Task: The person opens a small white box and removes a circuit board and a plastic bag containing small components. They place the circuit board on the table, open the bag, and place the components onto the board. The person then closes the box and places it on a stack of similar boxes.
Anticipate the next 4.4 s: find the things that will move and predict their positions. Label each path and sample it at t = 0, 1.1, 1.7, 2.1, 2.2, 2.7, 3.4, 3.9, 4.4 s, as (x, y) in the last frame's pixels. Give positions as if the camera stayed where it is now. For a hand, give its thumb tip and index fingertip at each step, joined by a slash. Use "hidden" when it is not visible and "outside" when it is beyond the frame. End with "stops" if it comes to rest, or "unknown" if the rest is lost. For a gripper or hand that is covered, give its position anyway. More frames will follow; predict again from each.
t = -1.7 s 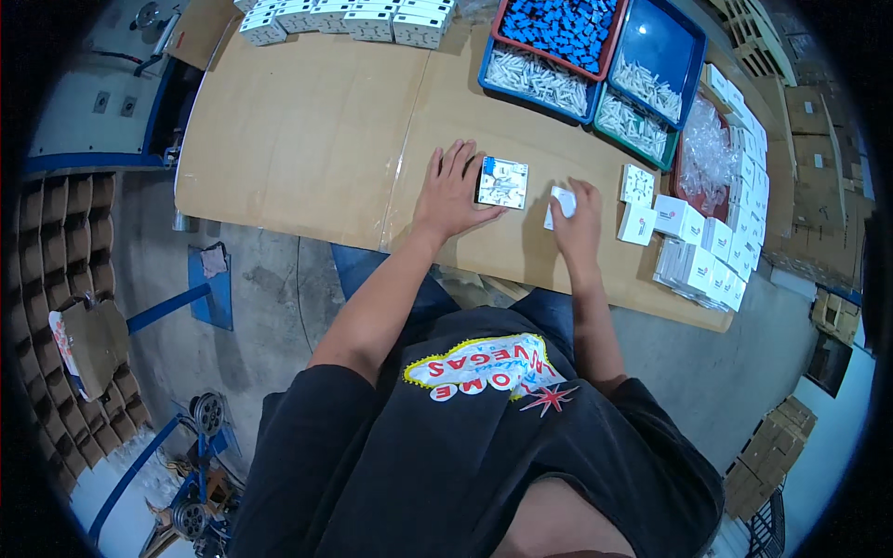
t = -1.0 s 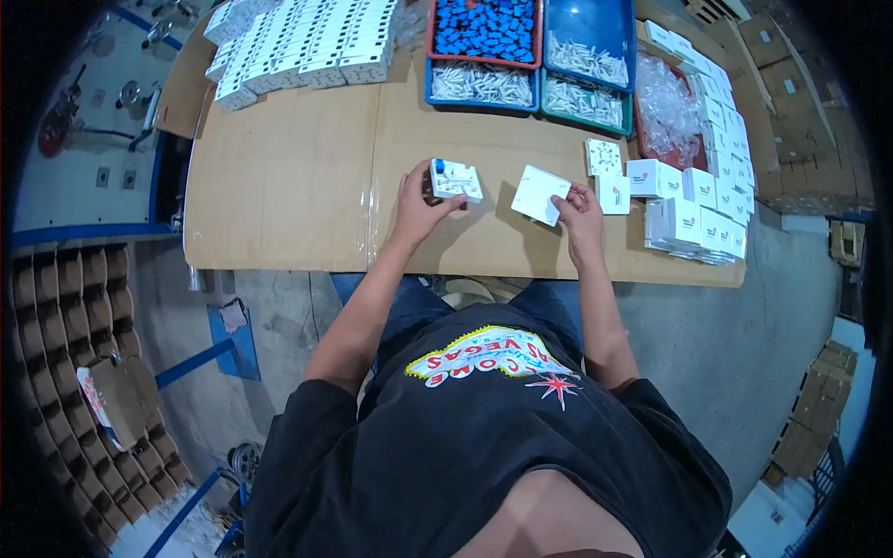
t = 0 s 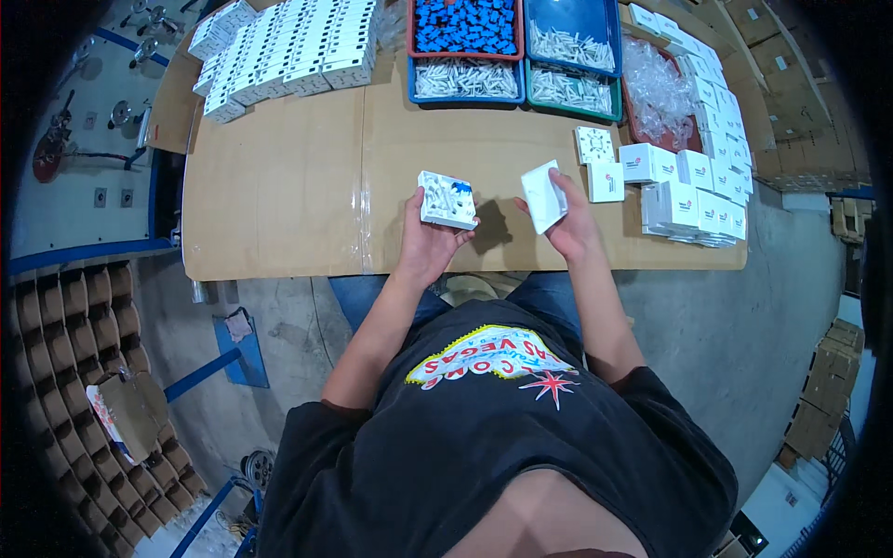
white square plastic housing with blue connector: (446, 199) (460, 213) (459, 215) (459, 213) (459, 212) (459, 208) (455, 214) (464, 207) (464, 208)
white square plastic lid: (544, 197) (512, 200) (469, 208) (468, 207) (468, 207) (469, 202) (464, 203) (463, 161) (465, 169)
left hand: (418, 188)/(459, 183) (436, 193)/(475, 180) (440, 197)/(465, 172) (443, 196)/(465, 169) (443, 196)/(464, 169) (438, 195)/(459, 165) (417, 178)/(472, 179) (410, 177)/(478, 175) (421, 178)/(481, 180)
right hand: (553, 172)/(540, 170) (519, 181)/(497, 166) (453, 234)/(461, 186) (452, 235)/(459, 188) (453, 235)/(459, 188) (451, 236)/(456, 186) (471, 243)/(454, 183) (480, 177)/(456, 156) (468, 155)/(445, 160)

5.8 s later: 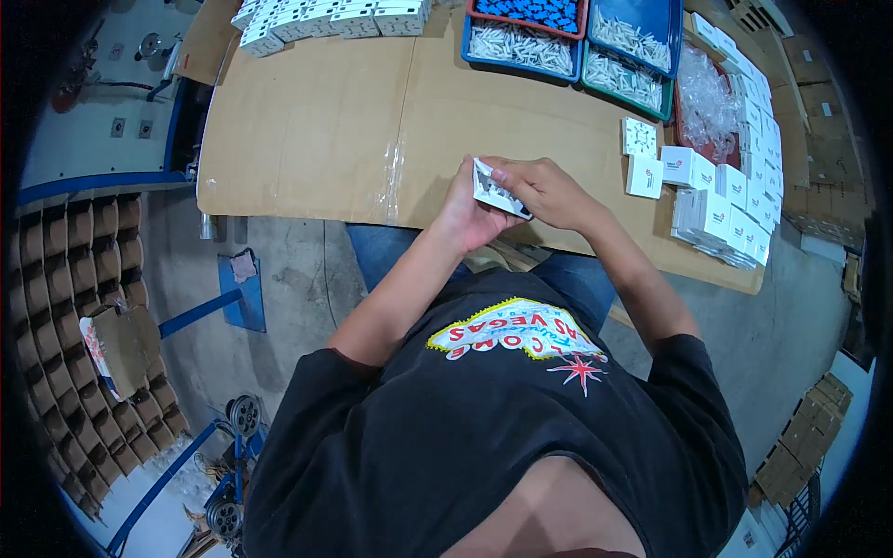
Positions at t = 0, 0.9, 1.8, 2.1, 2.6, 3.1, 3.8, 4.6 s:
white square plastic housing with blue connector: (497, 190) (494, 169) (514, 156) (524, 172) (521, 178) (524, 175) (528, 159) (536, 171)
white square plastic lid: (500, 177) (500, 155) (517, 162) (528, 182) (515, 187) (523, 182) (533, 173) (539, 180)
left hand: (465, 154)/(512, 161) (468, 132)/(509, 141) (517, 171)/(511, 135) (529, 192)/(529, 158) (524, 191)/(519, 151) (511, 192)/(510, 164) (529, 191)/(521, 138) (528, 195)/(532, 161)
right hand: (497, 176)/(483, 164) (510, 154)/(503, 130) (533, 165)/(537, 145) (538, 174)/(543, 155) (536, 187)/(532, 142) (535, 190)/(534, 152) (555, 172)/(550, 151) (542, 189)/(542, 157)

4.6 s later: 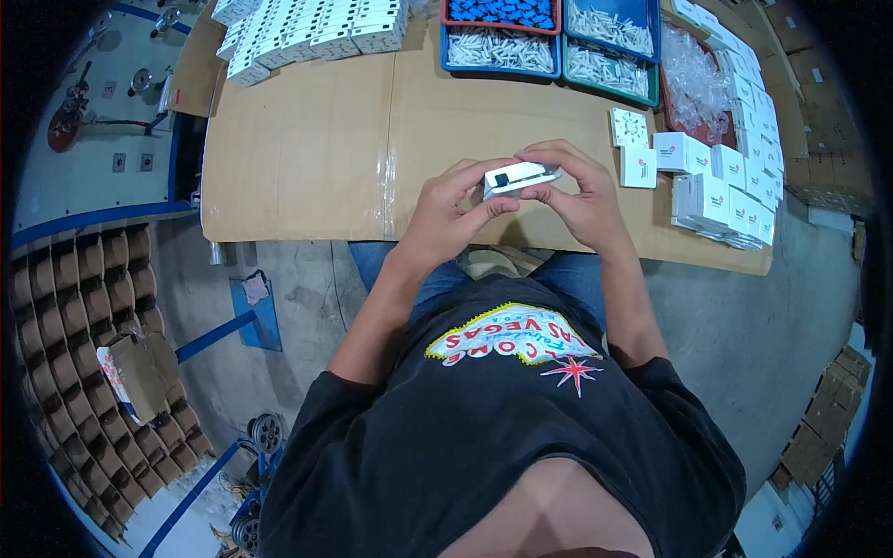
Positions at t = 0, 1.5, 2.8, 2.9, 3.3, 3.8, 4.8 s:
white square plastic housing with blue connector: (518, 176) (515, 175) (525, 160) (520, 153) (550, 130) (523, 106) (285, 2)
white square plastic lid: (522, 184) (516, 186) (526, 165) (523, 159) (551, 127) (519, 108) (284, 1)
left hand: (512, 201)/(513, 166) (504, 197)/(499, 165) (503, 178)/(501, 148) (499, 180)/(494, 149) (504, 198)/(504, 164) (387, 147)/(382, 128) (382, 150)/(373, 137)
right hand: (526, 193)/(523, 161) (526, 196)/(527, 170) (544, 161)/(548, 140) (539, 168)/(550, 141) (554, 154)/(564, 128) (548, 127)/(536, 118) (319, 0)/outside

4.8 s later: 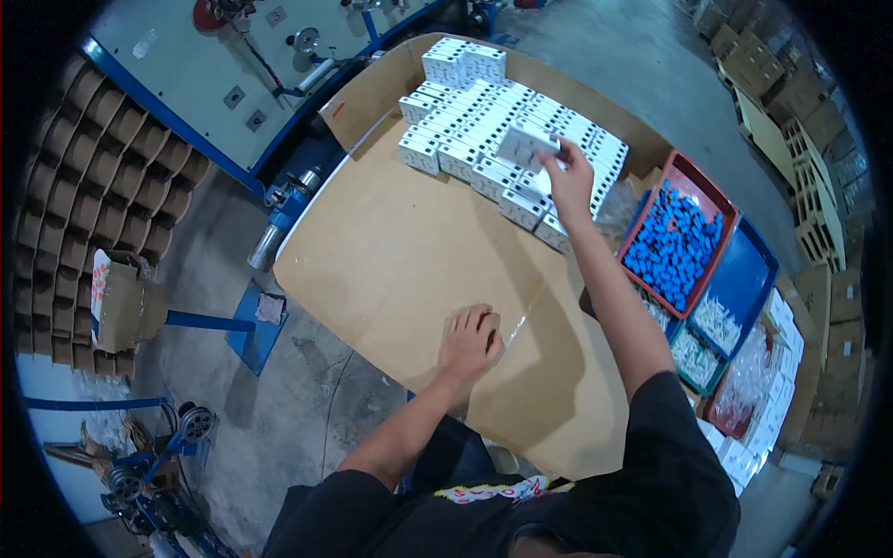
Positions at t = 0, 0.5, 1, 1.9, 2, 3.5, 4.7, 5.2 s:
white square plastic housing with blue connector: (529, 149) (493, 73) (490, 66) (502, 77) (502, 77) hidden hidden hidden
white square plastic lid: (529, 148) (493, 73) (490, 66) (502, 77) (502, 77) hidden hidden hidden
closed white square box with logo: (666, 442) (666, 442) (666, 442) (666, 442) (666, 442) (638, 452) (573, 485) (574, 481)
left hand: (496, 336)/(495, 319) (499, 339)/(496, 320) (503, 340)/(497, 321) (499, 331)/(494, 312) (498, 331)/(495, 312) (552, 440)/(561, 417) (576, 473)/(586, 469) (577, 473)/(586, 471)
right hand: (538, 153)/(549, 138) (500, 75)/(512, 70) (490, 71)/(503, 64) (543, 306)/(548, 300) (547, 339)/(550, 333) (645, 469)/(640, 450) (550, 511)/(594, 480) (563, 516)/(594, 472)

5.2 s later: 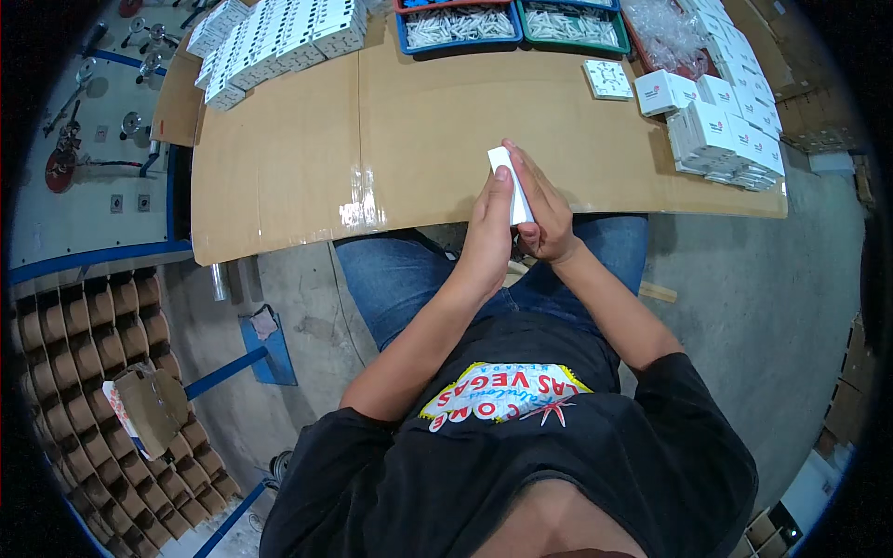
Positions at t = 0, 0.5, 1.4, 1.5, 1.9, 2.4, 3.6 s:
closed white square box with logo: (511, 186) (505, 184) (491, 188) (490, 188) (490, 152) (507, 169) (496, 174)
left hand: (496, 168)/(527, 174) (488, 166)/(516, 169) (468, 159)/(501, 169) (468, 159)/(502, 170) (520, 190)/(459, 126) (524, 208)/(487, 135) (486, 166)/(514, 170)
right hand: (522, 227)/(515, 152) (521, 213)/(506, 152) (528, 151)/(476, 165) (530, 150)/(477, 166) (549, 173)/(503, 147) (535, 196)/(522, 159) (495, 196)/(500, 148)

